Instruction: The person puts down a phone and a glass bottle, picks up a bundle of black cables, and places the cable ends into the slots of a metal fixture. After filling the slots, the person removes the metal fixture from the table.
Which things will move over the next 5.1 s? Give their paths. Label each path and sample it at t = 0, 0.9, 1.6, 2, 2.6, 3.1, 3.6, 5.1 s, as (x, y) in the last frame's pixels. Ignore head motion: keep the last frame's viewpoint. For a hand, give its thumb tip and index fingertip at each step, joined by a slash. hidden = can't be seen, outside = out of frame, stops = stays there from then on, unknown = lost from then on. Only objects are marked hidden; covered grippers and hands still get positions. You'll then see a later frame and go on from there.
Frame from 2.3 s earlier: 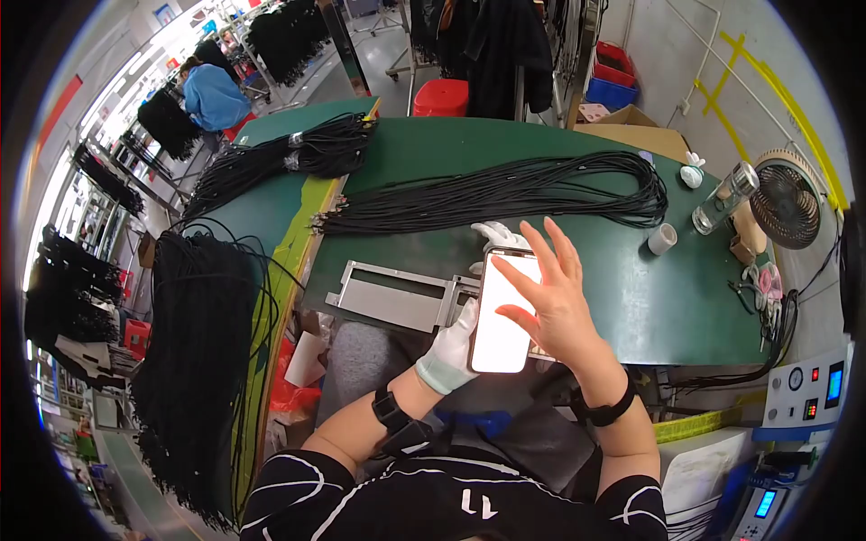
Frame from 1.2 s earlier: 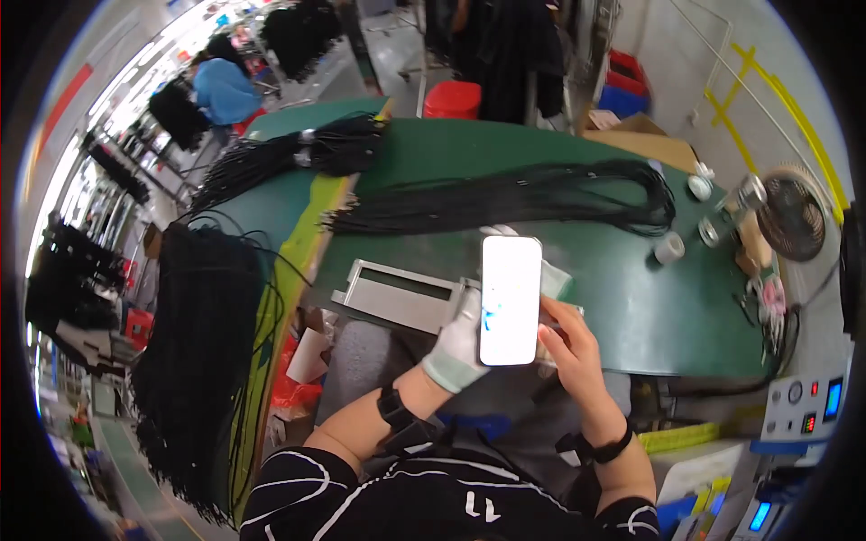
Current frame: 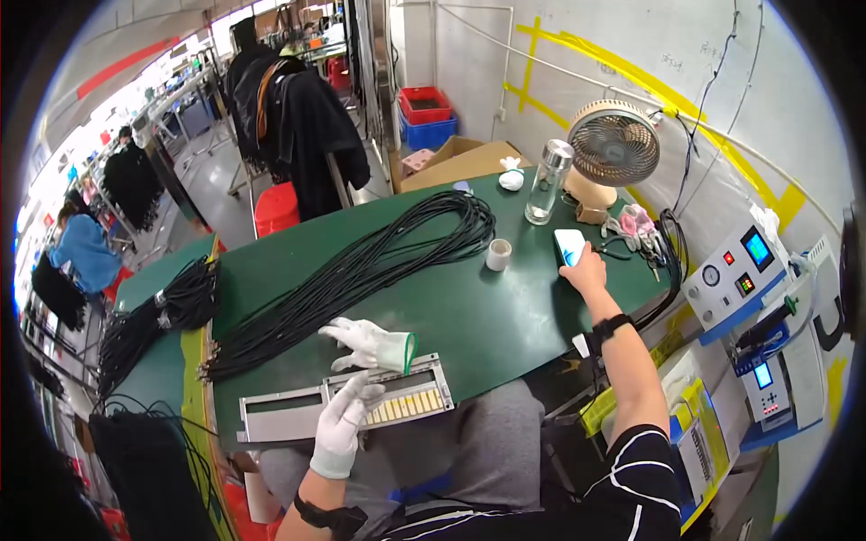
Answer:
clear glass bottle: (545, 188) (561, 203) (405, 399) (401, 430) (387, 413) (388, 421) (395, 436) (333, 535)
silver bottle lid: (558, 154) (579, 164) (387, 373) (376, 461) (516, 302) (501, 329) stops
metal tea strainer: hidden hidden hidden hidden (381, 404) (383, 421) (394, 431) (499, 324)
left hand: (358, 402)/(364, 374) (365, 389)/(361, 359) (437, 420)/(386, 366) (426, 447)/(392, 398) (409, 465)/(376, 407) (407, 464)/(370, 406) (404, 471)/(370, 420) (290, 495)/(227, 478)
right hand: (561, 272)/(587, 243) (550, 212)/(562, 187) (423, 436)/(389, 360) (407, 459)/(357, 397) (514, 317)/(520, 284) (418, 434)/(402, 412) (420, 454)/(432, 432) (549, 296)/(559, 283)

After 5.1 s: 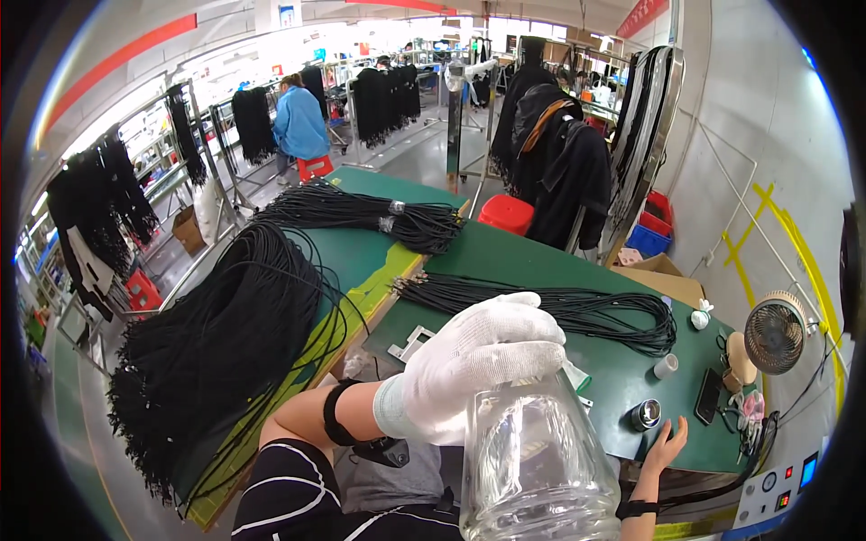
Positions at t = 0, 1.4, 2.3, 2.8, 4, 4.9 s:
clear glass bottle: (532, 453) (536, 443) (536, 413) (546, 419) hidden (549, 437)
silver bottle lid: (644, 417) (644, 417) (644, 417) (644, 417) (649, 400) (594, 428)
left hand: (527, 408)/(561, 361) (533, 389)/(564, 335) (513, 425)/(523, 365) (515, 459)/(525, 402) unknown

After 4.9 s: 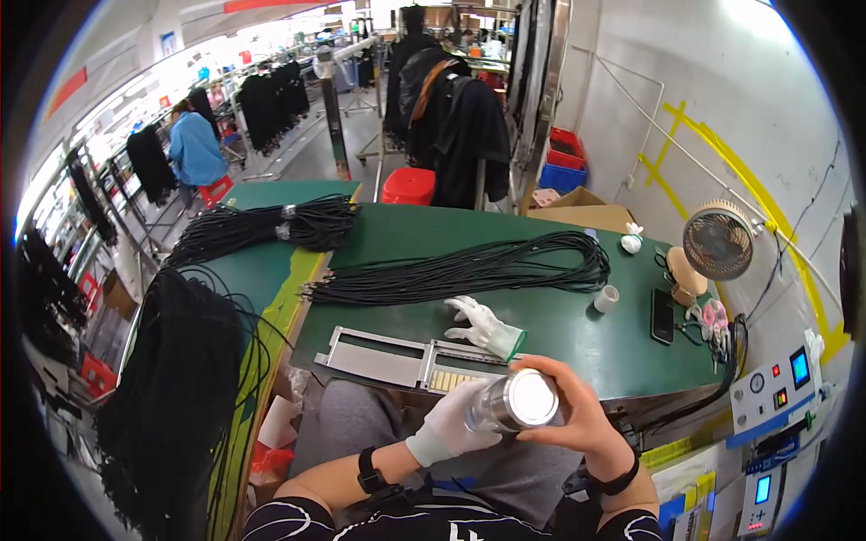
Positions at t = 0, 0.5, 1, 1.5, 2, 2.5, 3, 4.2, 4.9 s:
clear glass bottle: (495, 407) (501, 392) (547, 370) (657, 264) (660, 268) (653, 264) stops
silver bottle lid: (528, 399) (531, 383) (578, 353) (679, 234) (681, 240) (673, 238) stops
white glove with green cuff: (487, 329) (487, 329) (487, 329) (487, 329) (487, 329) (486, 327) (479, 349) (457, 374) (460, 376)
left hand: (495, 436)/(492, 386) (509, 422)/(498, 366) (550, 395)/(535, 337) (419, 372)/(408, 330) (418, 366)/(414, 342) (509, 355)/(504, 344) (486, 392)/(487, 376) (451, 365)/(456, 357) (457, 366)/(460, 357)
right hand: (511, 442)/(527, 358) (514, 436)/(538, 341) (523, 401)/(554, 344) (646, 263)/(664, 251) (657, 261)/(671, 256) (548, 360)/(539, 355) (495, 351)/(482, 333) (643, 319)/(674, 311) unknown

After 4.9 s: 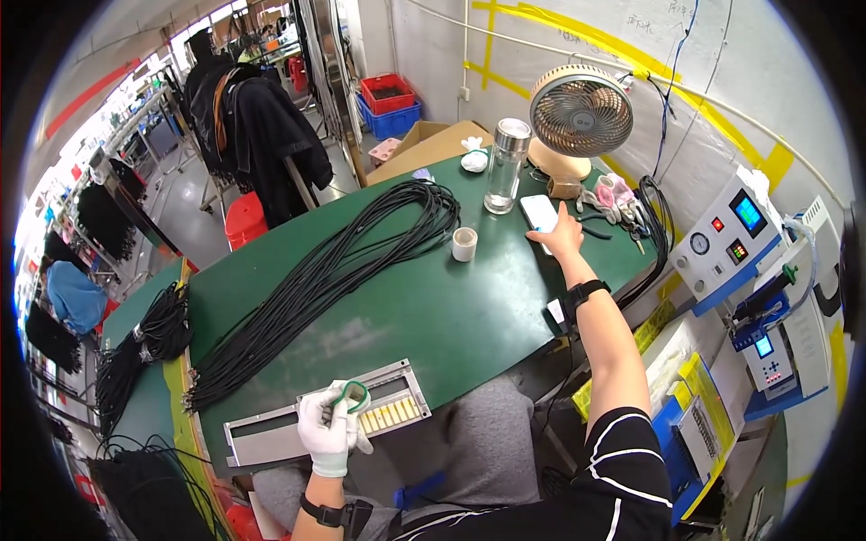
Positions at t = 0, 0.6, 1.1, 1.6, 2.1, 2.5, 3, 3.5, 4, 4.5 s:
smartphone: (541, 217) (542, 219) (540, 219) (548, 268) (554, 307) (576, 238) (570, 221) (565, 205) (556, 231) (554, 219)
white glove with green cuff: (352, 410) (352, 409) (351, 409) (348, 412) (348, 407) (347, 407) (348, 405) (350, 404) (360, 399) (364, 394)
left hand: (341, 403)/(336, 395) (342, 404)/(336, 394) (341, 403)/(336, 393) (339, 405)/(335, 395) (333, 402)/(330, 392) (332, 401)/(329, 392) (335, 401)/(331, 391) (338, 398)/(333, 390) (357, 392)/(350, 383) (358, 390)/(351, 378)

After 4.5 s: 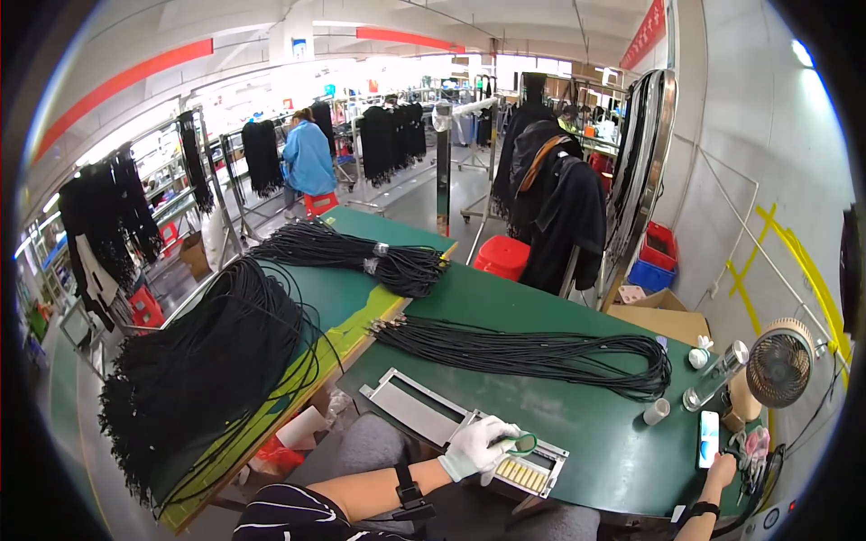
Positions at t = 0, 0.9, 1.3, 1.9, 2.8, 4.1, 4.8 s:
white glove with green cuff: (511, 449) (508, 447) (522, 446) (505, 414) (490, 418) hidden hidden
slotted metal fixture: (463, 433) (463, 433) (463, 433) (463, 433) (463, 433) (468, 435) (457, 416)
left hand: (509, 443)/(515, 432) (508, 436)/(510, 426) (523, 432)/(523, 422) (513, 482)/(514, 475) (499, 468)/(494, 457) (456, 359)/(454, 349) (388, 407)/(383, 391)
right hand: (714, 454)/(718, 458) (702, 436)/(727, 418) (547, 464)/(537, 449) (481, 422)/(477, 387) (472, 401)/(460, 389) (514, 485)/(525, 458) (525, 419)/(530, 398)

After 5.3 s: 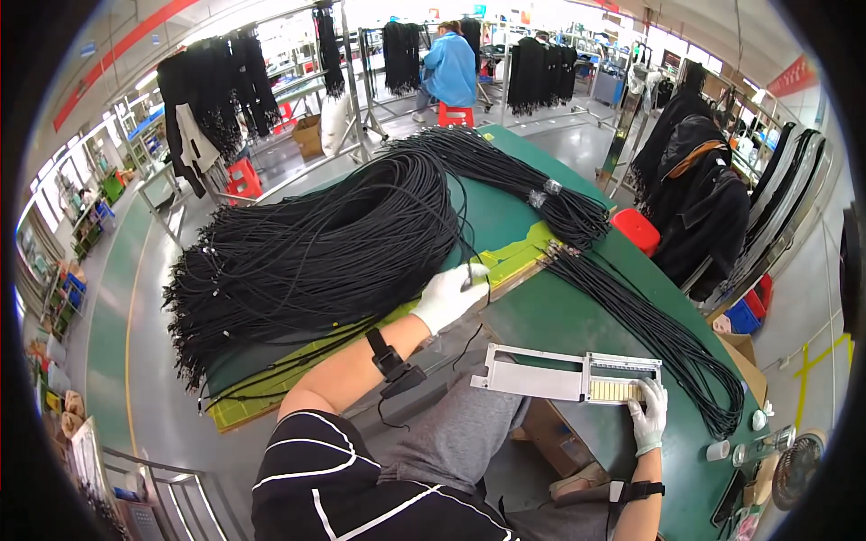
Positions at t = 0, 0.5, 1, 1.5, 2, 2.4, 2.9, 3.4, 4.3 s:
bundle of black cables: (338, 243) (338, 243) (351, 231) (365, 204) (365, 215) (366, 216) (355, 213) (353, 214) (346, 199)
left hand: (482, 283)/(476, 271) (460, 214)/(436, 199) (443, 189)/(433, 189) (383, 161)/(386, 157) (383, 173)/(391, 167) (376, 170)/(385, 164) (394, 184)/(386, 189) (387, 178)/(381, 186) (354, 138)/(362, 143)

